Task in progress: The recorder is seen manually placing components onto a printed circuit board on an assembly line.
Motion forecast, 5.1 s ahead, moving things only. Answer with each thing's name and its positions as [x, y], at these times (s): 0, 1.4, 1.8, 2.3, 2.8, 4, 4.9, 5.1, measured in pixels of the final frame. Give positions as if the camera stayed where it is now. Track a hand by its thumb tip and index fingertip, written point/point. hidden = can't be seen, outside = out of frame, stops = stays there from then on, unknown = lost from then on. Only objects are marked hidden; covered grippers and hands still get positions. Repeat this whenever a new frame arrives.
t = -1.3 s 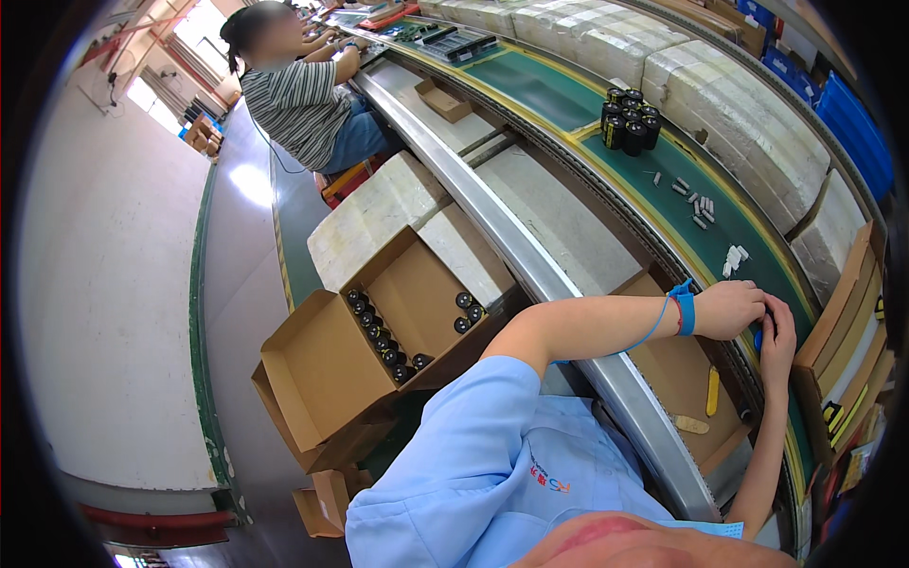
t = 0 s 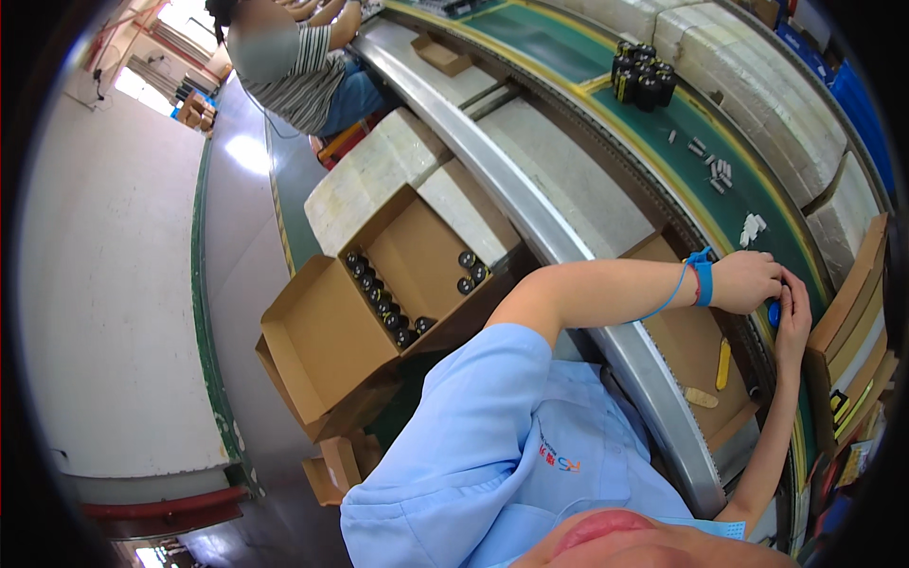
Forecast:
left hand: [763, 298]/[769, 297] [716, 149]/[721, 131] [720, 229]/[732, 190] [717, 227]/[727, 191] [717, 225]/[724, 191] unknown
right hand: [788, 286]/[783, 270] [779, 303]/[778, 285] [788, 328]/[791, 309] [785, 327]/[785, 309] [789, 328]/[788, 307] [775, 322]/[775, 297] [775, 322]/[775, 297] unknown

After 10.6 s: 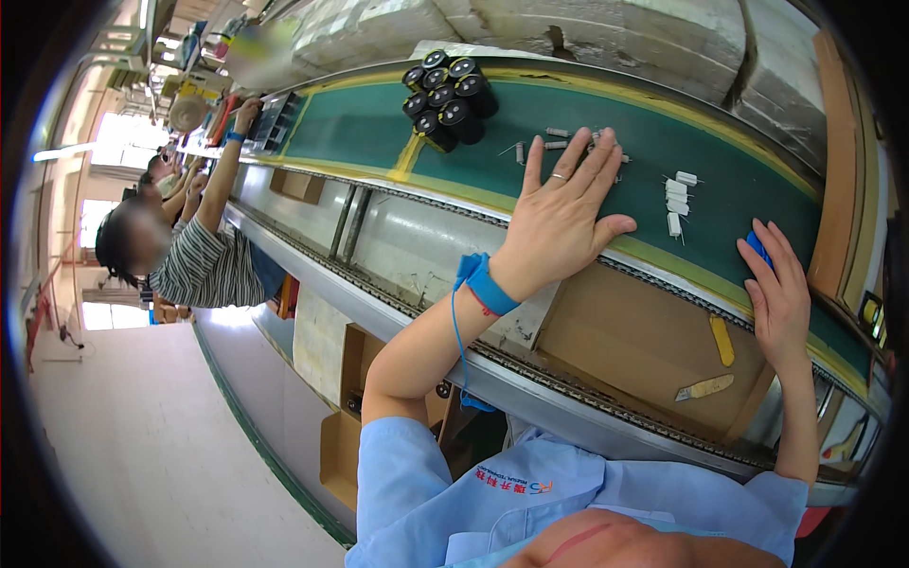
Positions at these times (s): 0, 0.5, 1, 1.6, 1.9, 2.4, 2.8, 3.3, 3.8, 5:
left hand: [630, 227]/[615, 149] [640, 305]/[710, 265] [664, 381]/[729, 391] [676, 392]/[714, 396] [670, 398]/[691, 399] [667, 395]/[677, 390] [676, 397]/[692, 385] [680, 468]/[711, 420] [678, 459]/[697, 423] [670, 423]/[690, 409]
right hand: [755, 279]/[744, 244] [752, 283]/[747, 245] [748, 300]/[757, 264] [747, 364]/[719, 342] [697, 391]/[689, 377] [690, 395]/[690, 387] [699, 380]/[715, 340] [705, 397]/[733, 321] [674, 405]/[725, 316] [680, 389]/[699, 329]

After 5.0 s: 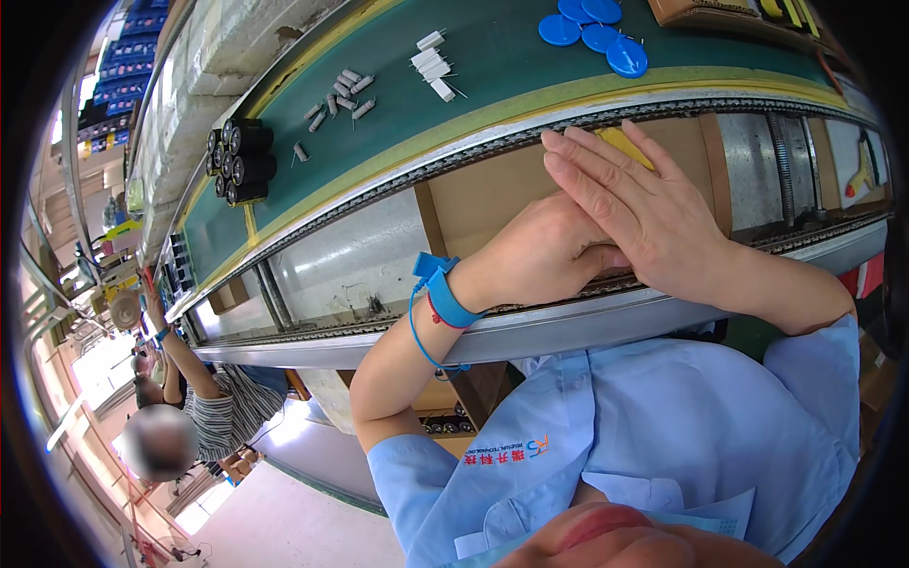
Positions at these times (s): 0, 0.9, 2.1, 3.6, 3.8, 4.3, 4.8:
green printed circuit board: hidden hidden hidden [252, 293] [256, 299] [354, 262] [480, 226]
left hand: [622, 275]/[634, 245] [614, 226]/[628, 168] [628, 222]/[608, 181] [270, 308]/[245, 315] [281, 305]/[253, 314] [429, 294]/[364, 270] [292, 160]/[286, 167]
right hand: [604, 232]/[550, 159] [600, 230]/[567, 196] [608, 257]/[568, 224] [582, 143]/[513, 106] [452, 77]/[395, 57] [367, 90]/[369, 81] [363, 84]/[341, 91]

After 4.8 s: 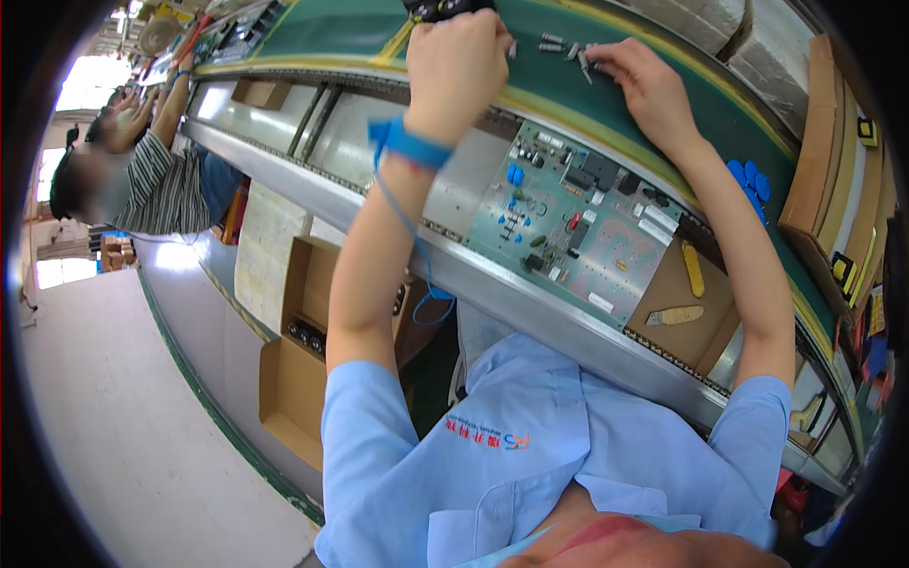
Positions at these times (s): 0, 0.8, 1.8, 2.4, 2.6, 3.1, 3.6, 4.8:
gray cylindrical resistor: [585, 60] [507, 249] stops
gray cylindrical resistor: [511, 50] hidden hidden [498, 210] [497, 210] [499, 212] [501, 203] [501, 213]
white rectangular component: [664, 131] [664, 131] [664, 131] [664, 131] [664, 131] [673, 118] [672, 124] [531, 229]
left hand: [518, 46]/[502, 43] [533, 27]/[519, 19] [509, 25]/[512, 17] [493, 230]/[506, 200] [490, 230]/[504, 199] [481, 221]/[505, 200] [485, 218]/[507, 201] [507, 70]/[508, 63]
right hand: [607, 67]/[591, 53] [531, 241]/[519, 234] [556, 206]/[527, 190] [667, 128]/[666, 115] [683, 142]/[678, 127] [702, 131]/[687, 114] [696, 139]/[689, 116] [573, 234]/[559, 228]

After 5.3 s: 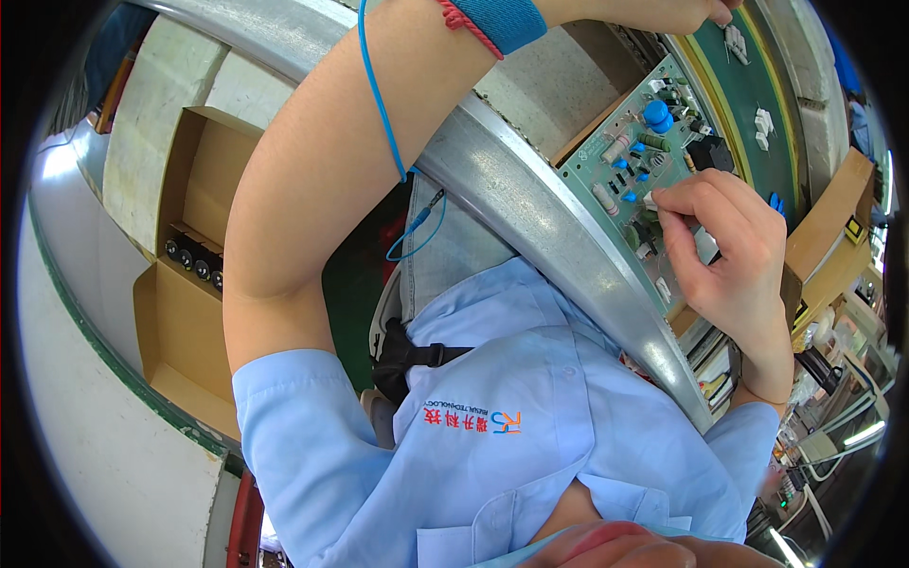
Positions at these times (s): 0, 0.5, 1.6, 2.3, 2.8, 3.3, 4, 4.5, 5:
blue disc varistor: hidden hidden hidden hidden hidden [774, 189] [773, 212] [734, 216] [726, 212]
left hand: [716, 5]/outside [717, 7]/outside [714, 2]/outside outside [694, 4]/outside outside outside outside outside
right hand: [677, 218]/[672, 207] [677, 217]/[672, 206] [676, 214]/[672, 205] [671, 217]/[666, 207] [788, 205]/[793, 178] [772, 198]/[776, 186] [770, 209]/[773, 199] [736, 249]/[744, 226] [731, 244]/[737, 222]

